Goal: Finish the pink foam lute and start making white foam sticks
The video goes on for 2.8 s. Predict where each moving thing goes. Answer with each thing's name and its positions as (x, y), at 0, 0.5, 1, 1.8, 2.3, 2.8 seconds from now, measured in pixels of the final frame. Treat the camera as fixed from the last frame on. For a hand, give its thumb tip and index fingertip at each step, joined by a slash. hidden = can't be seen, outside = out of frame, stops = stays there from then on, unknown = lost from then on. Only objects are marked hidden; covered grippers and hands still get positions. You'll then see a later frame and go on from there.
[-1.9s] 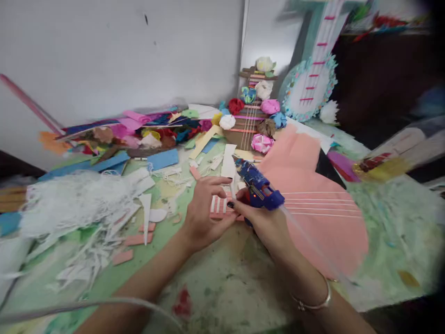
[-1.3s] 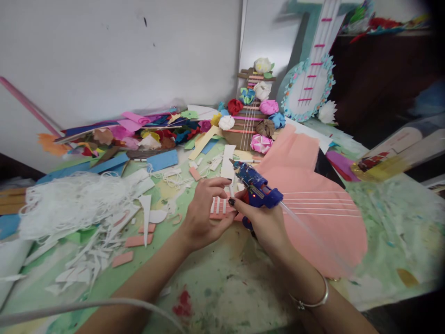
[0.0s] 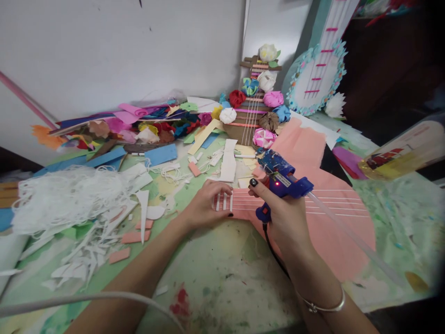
pink foam lute: (313, 212) (308, 211) (304, 209) (310, 209) (314, 211) (314, 211)
blue hot glue gun: (281, 176) (279, 177) (275, 178) (276, 177) (263, 202) hidden
short white foam strip: (232, 201) (230, 203) (229, 203) (230, 203) (199, 173) (196, 177)
left hand: (231, 211)/(233, 195) (231, 212)/(233, 201) (229, 212)/(233, 207) (232, 212)/(233, 206) (182, 177)/(200, 165) (175, 186)/(198, 168)
right hand: (256, 180)/(259, 184) (251, 181)/(260, 183) (249, 182)/(258, 181) (250, 181)/(256, 183) (238, 204)/(242, 205) unknown

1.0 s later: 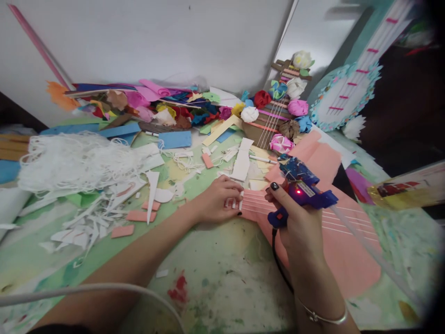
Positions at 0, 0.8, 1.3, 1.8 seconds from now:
pink foam lute: (327, 223) (333, 223) (351, 226) (351, 226)
blue hot glue gun: (302, 186) (303, 186) (289, 207) hidden
short white foam strip: (241, 201) (242, 201) (231, 166) (233, 169)
left hand: (240, 210)/(245, 206) (243, 211)/(245, 205) (217, 166)/(231, 158) (215, 174)/(233, 160)
right hand: (274, 185)/(281, 185) (276, 184)/(278, 187) (264, 204)/(264, 206) unknown

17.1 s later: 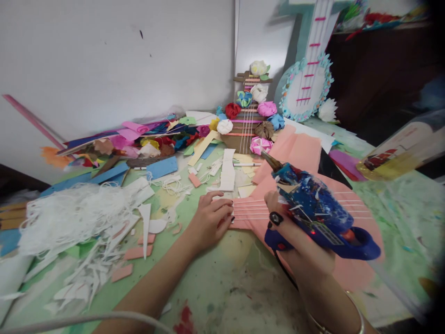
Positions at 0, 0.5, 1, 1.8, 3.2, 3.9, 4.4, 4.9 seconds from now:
pink foam lute: (316, 213) (308, 216) (308, 214) (319, 223) (318, 225) (316, 227) (247, 185) (167, 151)
blue hot glue gun: (321, 213) hidden hidden (280, 224) (275, 225) (276, 238) hidden outside
short white foam strip: hidden hidden hidden hidden hidden (230, 215) (188, 204) (132, 198)
left hand: (230, 216)/(235, 213) (231, 216)/(234, 215) (232, 217)/(232, 216) (231, 219)/(233, 217) (233, 218)/(233, 216) (239, 233)/(233, 195) (201, 217)/(181, 187) (151, 200)/(114, 191)

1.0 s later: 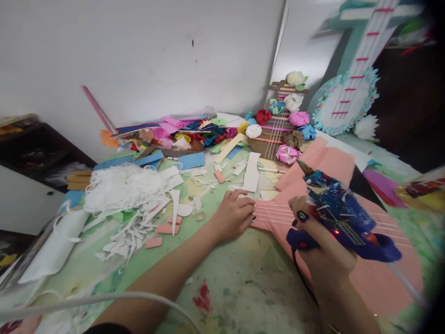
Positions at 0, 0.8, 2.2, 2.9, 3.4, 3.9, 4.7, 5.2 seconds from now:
pink foam lute: (337, 227) (349, 237) (347, 240) (344, 241) (277, 187) (207, 146) (196, 143) (214, 150)
blue hot glue gun: hidden (325, 219) (320, 220) (319, 230) hidden outside outside outside
short white foam strip: hidden hidden hidden (253, 213) (218, 195) (171, 182) (164, 182) (175, 184)
left hand: (254, 216)/(254, 215) (254, 217)/(255, 216) (255, 217)/(255, 216) (260, 232)/(258, 196) (228, 209)/(215, 179) (186, 186)/(159, 173) (179, 186)/(154, 175) (192, 190)/(164, 173)

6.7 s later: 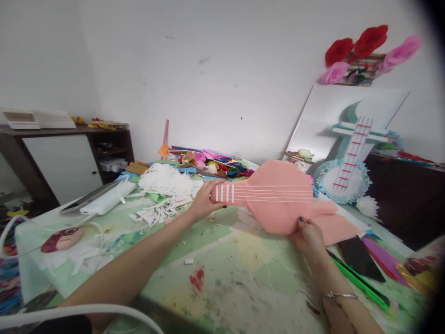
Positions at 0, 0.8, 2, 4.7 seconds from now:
pink foam lute: (275, 196) (275, 187) (248, 188) hidden
short white foam strip: (233, 193) (243, 161) (256, 144) hidden
right hand: (295, 218)/(300, 216) (285, 217)/(290, 214) (272, 213)/(274, 208) (253, 245)/(251, 244)

